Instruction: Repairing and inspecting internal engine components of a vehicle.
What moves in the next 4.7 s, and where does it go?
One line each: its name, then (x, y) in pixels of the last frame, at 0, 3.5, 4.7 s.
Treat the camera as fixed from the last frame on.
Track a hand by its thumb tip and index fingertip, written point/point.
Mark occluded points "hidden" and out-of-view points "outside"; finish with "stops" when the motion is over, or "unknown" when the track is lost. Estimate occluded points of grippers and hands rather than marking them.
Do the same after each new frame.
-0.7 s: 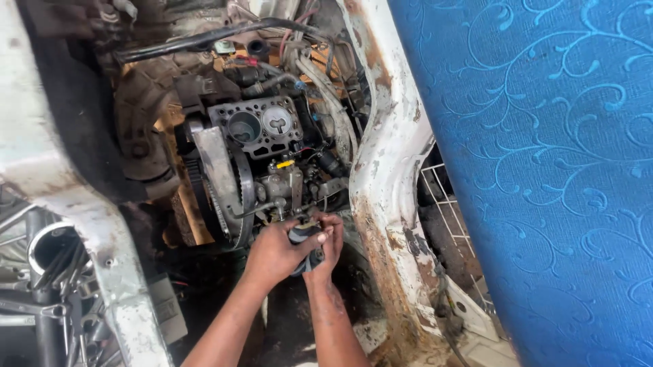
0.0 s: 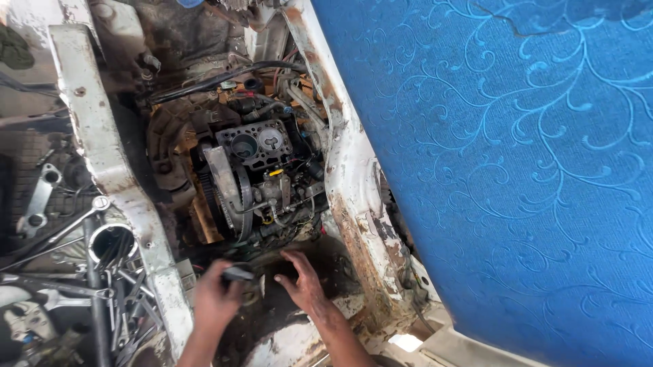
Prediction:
dark grey crumpled rag: (238, 274) hidden (187, 226)
right hand: (277, 276)/(285, 250) (302, 112)/(303, 105) (300, 112)/(297, 115)

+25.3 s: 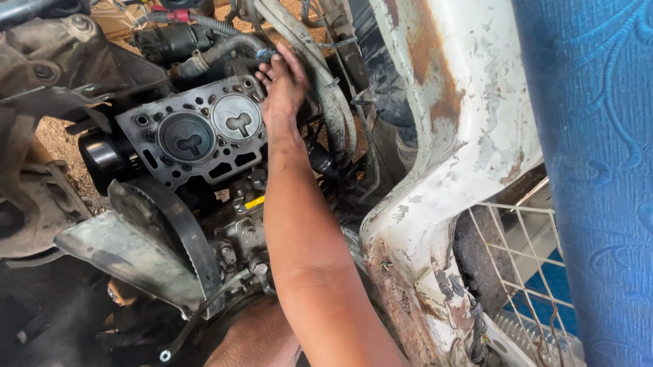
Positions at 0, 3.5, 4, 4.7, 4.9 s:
right hand: (275, 55)/(280, 42) (267, 66)/(263, 65) (261, 73)/(259, 73) (260, 87)/(259, 81) (263, 80)/(260, 74)

